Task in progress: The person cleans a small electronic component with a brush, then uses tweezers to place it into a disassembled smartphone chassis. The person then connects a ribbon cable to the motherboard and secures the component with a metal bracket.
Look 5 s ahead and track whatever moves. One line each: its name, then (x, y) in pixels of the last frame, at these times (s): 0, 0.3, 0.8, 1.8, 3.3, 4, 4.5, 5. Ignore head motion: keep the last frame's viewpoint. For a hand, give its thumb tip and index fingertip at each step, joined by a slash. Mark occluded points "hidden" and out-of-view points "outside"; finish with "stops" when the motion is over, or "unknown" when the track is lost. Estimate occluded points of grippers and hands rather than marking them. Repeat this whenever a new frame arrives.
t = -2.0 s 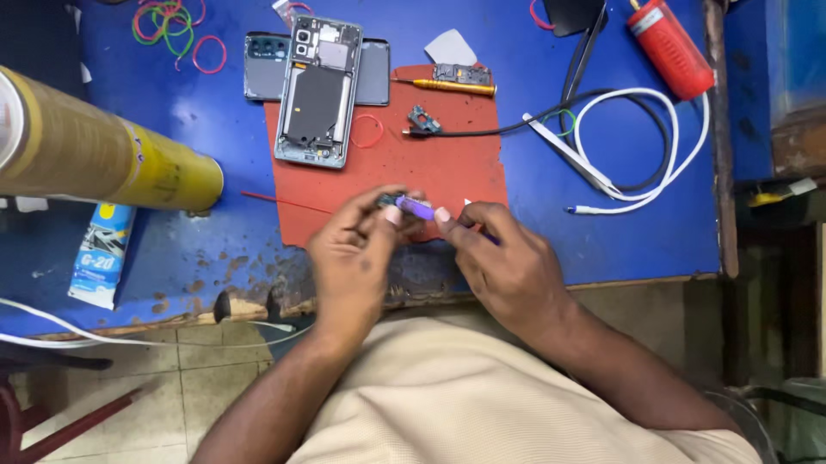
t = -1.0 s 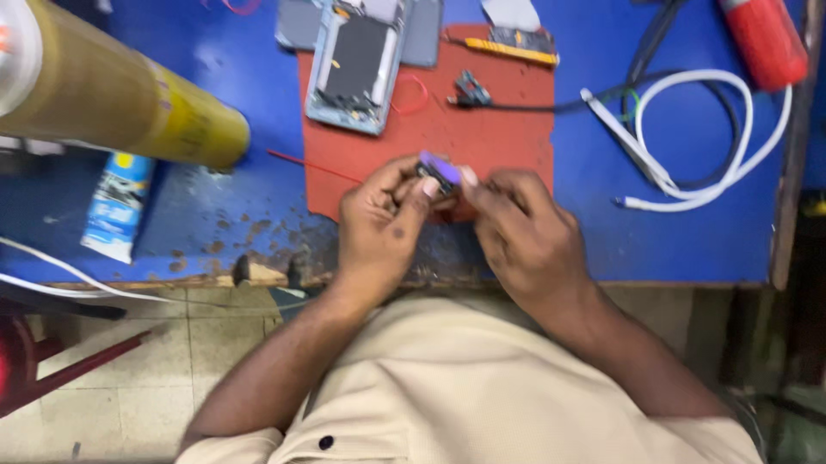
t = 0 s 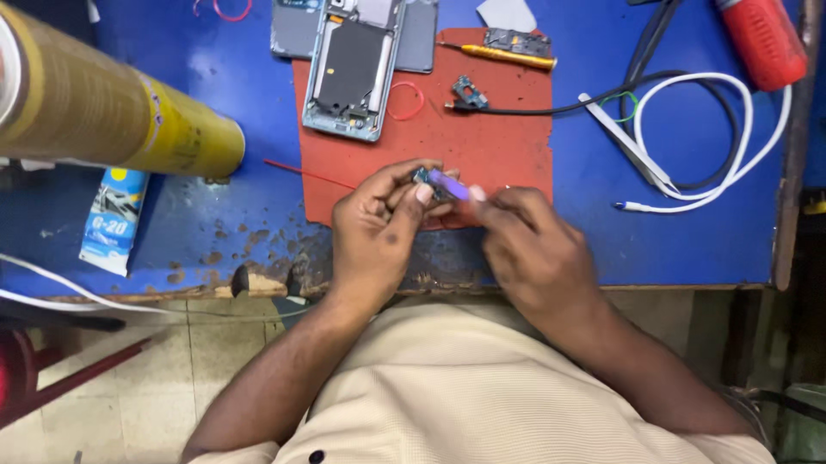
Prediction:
purple toothbrush: (503, 217) (580, 223) (570, 165) (509, 215) (504, 217) (493, 213) (510, 225) (559, 200)
small teal charging board: (430, 182) (434, 174) (450, 184) (440, 174) (438, 182) (431, 180) (429, 174) (435, 171)
left hand: (425, 185)/(436, 162) (426, 177)/(438, 154) (442, 183)/(455, 153) (446, 185)/(450, 165) (444, 188)/(446, 168) (439, 190)/(441, 168) (436, 185)/(439, 162) (435, 179)/(434, 148)
right hand: (494, 230)/(477, 195) (552, 206)/(552, 193) (526, 180)/(527, 170) (495, 223)/(489, 199) (489, 230)/(482, 197) (479, 222)/(473, 196) (485, 225)/(477, 198) (546, 182)/(551, 172)

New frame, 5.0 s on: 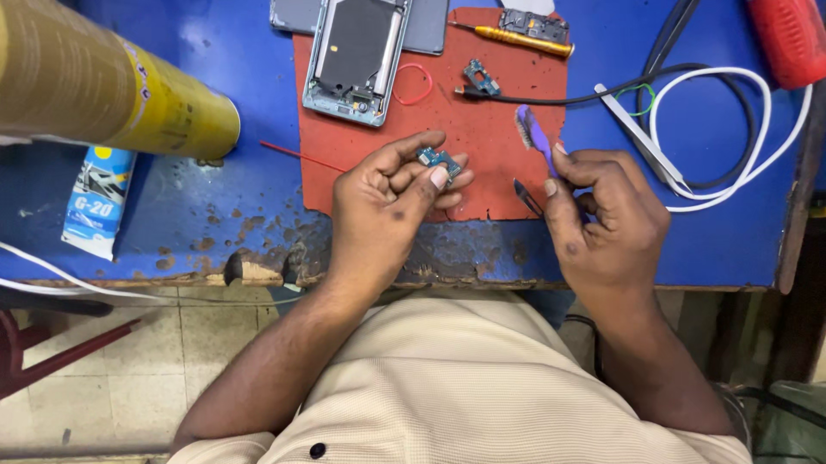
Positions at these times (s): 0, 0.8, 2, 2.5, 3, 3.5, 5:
purple toothbrush: (568, 197) (608, 184) (602, 194) (637, 190) (618, 182) (634, 197) (634, 197)
small teal charging board: (439, 162) (441, 166) (444, 169) (449, 171) (460, 185) (472, 194) (545, 203)
opened smartphone chassis: (359, 46) (359, 46) (359, 46) (359, 46) (359, 46) (359, 46) (378, 47)
left hand: (439, 171)/(438, 138) (434, 173)/(444, 148) (436, 175)/(441, 151) (442, 174)/(428, 150) (453, 189)/(446, 160) (468, 204)/(468, 167) (382, 73)/outside
right hand: (555, 178)/(561, 167) (580, 177)/(583, 166) (571, 198)/(574, 192) (617, 179)/(628, 191) (575, 195)/(587, 190) (541, 222)/(542, 205) (538, 212)/(542, 199)

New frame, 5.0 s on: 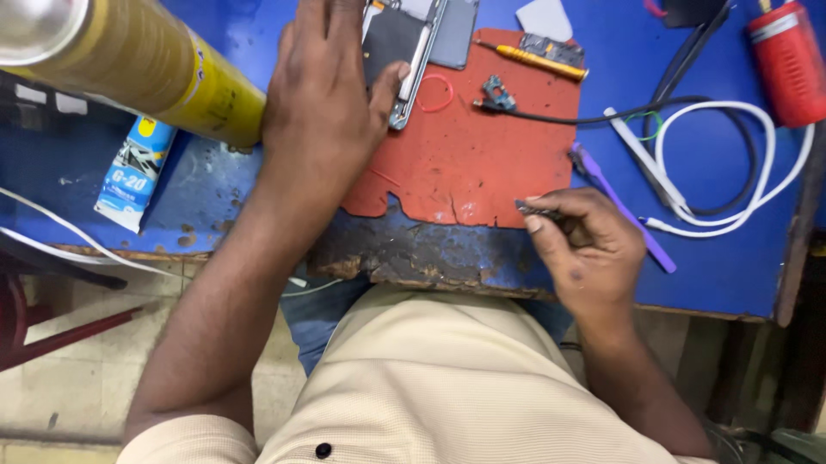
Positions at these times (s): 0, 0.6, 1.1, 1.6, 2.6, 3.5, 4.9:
small teal charging board: (539, 211) (541, 229) (540, 235) (549, 210) (568, 233) (477, 249) (470, 251)
opened smartphone chassis: (395, 49) (400, 46) (417, 44) (452, 146) (457, 296) stops
left hand: (396, 77)/outside (413, 83)/outside (423, 34)/outside (462, 171)/(455, 132) (463, 253)/(493, 247) (446, 230)/(493, 256) (462, 261)/(489, 244)
right hand: (532, 219)/(537, 207) (525, 232)/(532, 219) (527, 238)/(539, 228) (537, 218)/(548, 210) (556, 249)/(560, 231) (503, 251)/(496, 237) (491, 257)/(495, 238)

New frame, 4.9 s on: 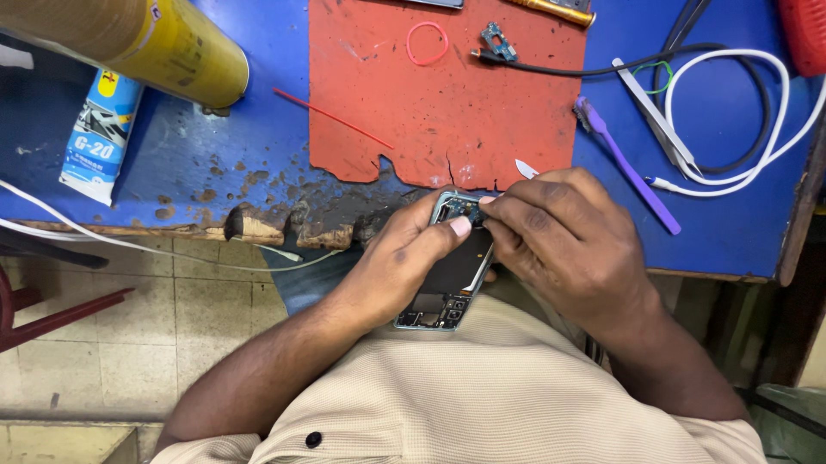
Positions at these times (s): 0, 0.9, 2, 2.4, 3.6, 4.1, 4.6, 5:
small teal charging board: (467, 213) (473, 214) (470, 208) (475, 219) (488, 231) (486, 230) (477, 225) (486, 229)
opened smartphone chassis: (450, 264) (455, 265) (456, 264) (463, 269) (472, 278) (468, 279) (464, 274) (471, 277)
left hand: (459, 224)/(486, 207) (463, 232)/(480, 212) (457, 225)/(479, 215) (466, 235)/(490, 220) (489, 256)/(494, 222) (482, 255)/(494, 223) (478, 253)/(469, 224) (479, 259)/(460, 239)
right hand: (490, 218)/(494, 197) (495, 213)/(504, 208) (501, 223)/(492, 203) (494, 224)/(492, 196) (494, 235)/(490, 202) (488, 240)/(498, 207) (493, 233)/(488, 199) (485, 239)/(492, 219)

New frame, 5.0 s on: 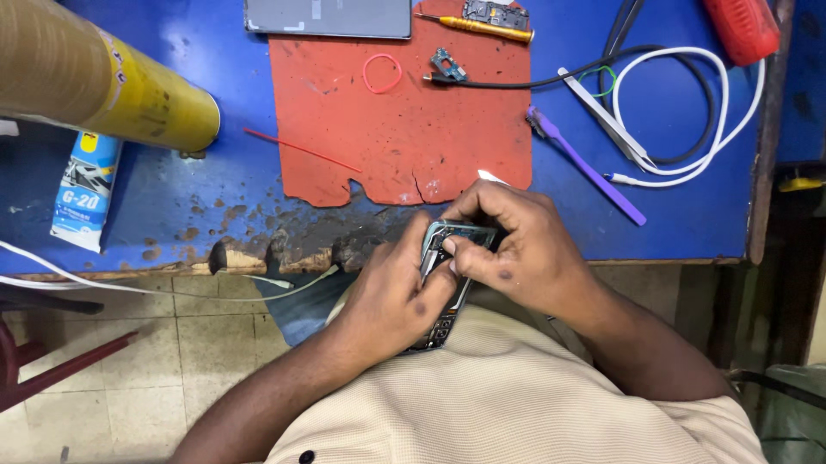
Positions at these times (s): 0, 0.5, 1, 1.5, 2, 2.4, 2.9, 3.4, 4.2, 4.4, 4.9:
small teal charging board: (454, 236) (455, 234) (452, 233) (451, 235) (448, 240) (440, 235) (412, 234) (423, 234) (448, 241) (448, 242) (447, 249)
opened smartphone chassis: (445, 284) (446, 282) (442, 284) (440, 280) (439, 280) (429, 280) (397, 278) (405, 277) (425, 279) (425, 280) (425, 288)
black USB cable: (589, 68) (589, 68) (589, 68) (589, 68) (589, 68) (589, 68) (599, 60) (594, 62) (583, 93) (582, 95) (579, 99)
yellow precision screwdriver: (480, 27) (480, 27) (480, 27) (480, 27) (480, 27) (480, 27) (480, 27) (481, 25) (494, 36) stops
left hand: (451, 266)/(432, 248) (454, 259)/(438, 240) (448, 264)/(433, 242) (429, 245)/(431, 236) (424, 239)/(428, 237) (410, 237)/(414, 238) (382, 232)/(385, 238) (391, 231)/(396, 234) (424, 232)/(418, 231) (423, 233)/(417, 232) (425, 241)/(421, 240)
right hand: (453, 246)/(458, 226) (467, 244)/(452, 215) (456, 242)/(449, 215) (457, 245)/(448, 211) (452, 250)/(444, 211) (462, 199)/(453, 157) (455, 88)/(456, 77) (448, 108)/(443, 87) (480, 210)/(481, 206) (477, 211)/(480, 206) (482, 233)/(469, 234)

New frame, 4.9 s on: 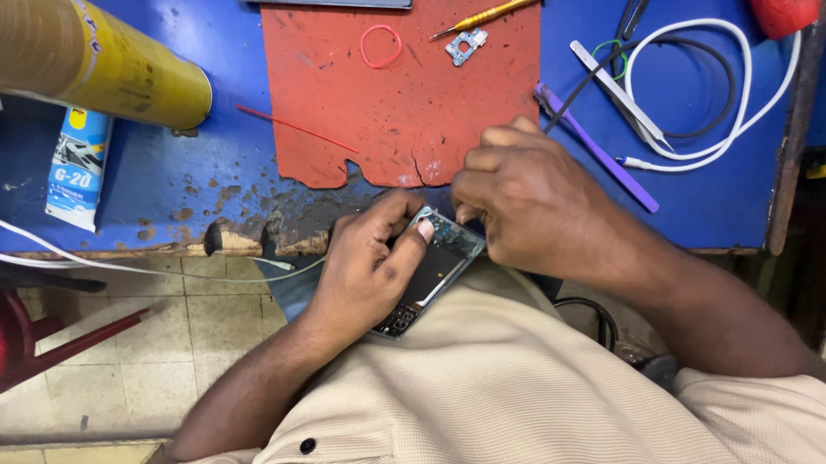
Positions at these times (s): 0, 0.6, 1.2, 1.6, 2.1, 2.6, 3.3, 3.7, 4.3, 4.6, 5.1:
small teal charging board: (449, 233) (463, 150) hidden hidden hidden hidden hidden hidden hidden hidden hidden
opened smartphone chassis: (425, 273) (429, 240) outside outside outside outside outside outside outside outside outside
black USB cable: (596, 72) (606, 32) (563, 100) (564, 20) outside outside outside outside stops
left hand: (426, 224)/(423, 223) (442, 147)/(453, 158) outside outside outside outside outside outside stops
right hand: (486, 217)/(472, 218) (482, 217)/(456, 213) outside outside (471, 52)/(485, 13) (473, 53)/(480, 38) (472, 58)/(487, 25) stops

